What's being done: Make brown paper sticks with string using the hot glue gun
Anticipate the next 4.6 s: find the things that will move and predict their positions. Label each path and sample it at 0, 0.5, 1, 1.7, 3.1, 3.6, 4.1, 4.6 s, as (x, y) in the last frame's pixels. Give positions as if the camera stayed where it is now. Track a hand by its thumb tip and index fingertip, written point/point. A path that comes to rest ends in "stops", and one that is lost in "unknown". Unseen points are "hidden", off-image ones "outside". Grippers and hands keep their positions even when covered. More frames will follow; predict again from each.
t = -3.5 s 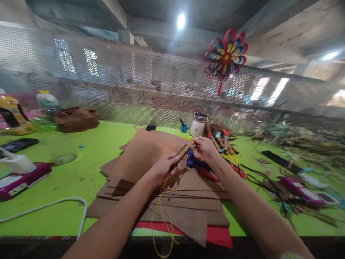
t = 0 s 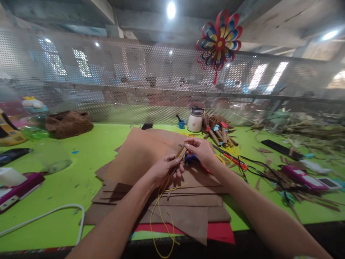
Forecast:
brown paper sticks with yellow string: (180, 156) (169, 152) (159, 150) (167, 146) stops
blue hot glue gun: (193, 157) (193, 157) (192, 152) (189, 140) (182, 143) (184, 142) (185, 141) (188, 138)
left hand: (182, 160)/(184, 162) (172, 154)/(173, 154) (162, 150)/(165, 149) (170, 150)/(173, 148) (172, 153)/(173, 149) stops
right hand: (184, 145)/(184, 143) (197, 147)/(196, 147) unknown

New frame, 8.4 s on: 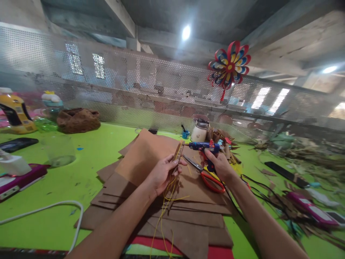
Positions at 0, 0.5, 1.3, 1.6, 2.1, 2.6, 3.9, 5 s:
blue hot glue gun: (205, 147) (204, 149) (208, 145) (202, 152) (198, 153) (203, 148) (199, 152) (201, 152)
right hand: (205, 151)/(201, 157) (205, 152)/(201, 158) (208, 150)/(205, 155) (203, 156)/(200, 162) (200, 156)/(198, 163) (204, 152)/(200, 156) (200, 156)/(198, 162) (203, 155)/(199, 161)

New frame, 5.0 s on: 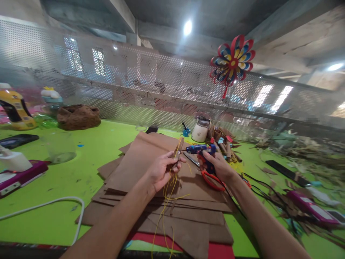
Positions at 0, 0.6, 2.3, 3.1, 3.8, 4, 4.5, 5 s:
brown paper sticks with yellow string: (177, 152) (175, 151) (182, 155) (189, 161) (189, 163) (190, 163) (190, 160) (188, 164)
left hand: (179, 161)/(182, 155) (179, 160)/(180, 156) (183, 166)/(186, 163) (187, 172)/(189, 170) (192, 165)/(190, 172) (192, 166)/(189, 172) (190, 165)/(188, 171) (189, 168)/(190, 171)

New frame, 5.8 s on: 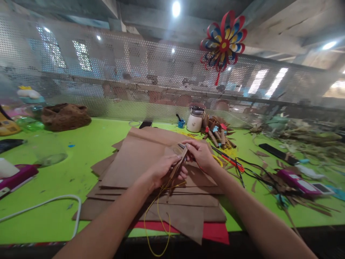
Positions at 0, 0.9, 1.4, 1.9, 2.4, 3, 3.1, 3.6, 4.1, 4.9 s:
brown paper sticks with yellow string: (180, 163) (164, 151) (165, 148) (167, 146) (166, 147) (166, 147) (166, 147) (166, 149) (163, 150) hidden
blue hot glue gun: hidden (188, 152) (188, 152) (188, 152) (188, 152) (188, 152) (188, 152) (190, 153) (195, 139) (185, 148)
left hand: (182, 157)/(187, 163) (165, 145)/(167, 148) (165, 144)/(168, 148) (169, 146)/(172, 148) (168, 146)/(169, 148) (167, 147)/(168, 148) (167, 146)/(168, 148) (165, 147)/(168, 146) (164, 146)/(165, 147) unknown
right hand: (186, 145)/(181, 144) (171, 161)/(172, 164) (167, 164)/(171, 165) (169, 160)/(173, 162) (169, 161)/(172, 171) (169, 173)/(163, 169) (172, 168)/(168, 171) (196, 157)/(194, 153) (194, 149)/(191, 147) (190, 156)/(191, 163)

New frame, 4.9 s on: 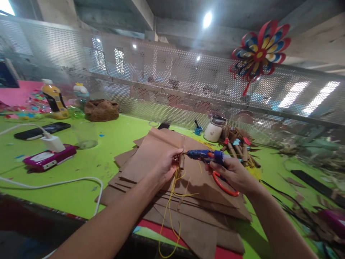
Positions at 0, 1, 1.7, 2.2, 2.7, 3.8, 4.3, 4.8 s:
blue hot glue gun: (208, 155) (207, 157) (208, 158) (208, 162) (209, 156) (208, 162) (209, 163) (211, 163)
right hand: (210, 165)/(209, 173) (210, 167)/(214, 179) (212, 167)/(217, 179) (212, 171)/(218, 183) (212, 165)/(217, 177) (214, 171)/(214, 182) (214, 173)/(216, 184) (218, 172)/(219, 184)

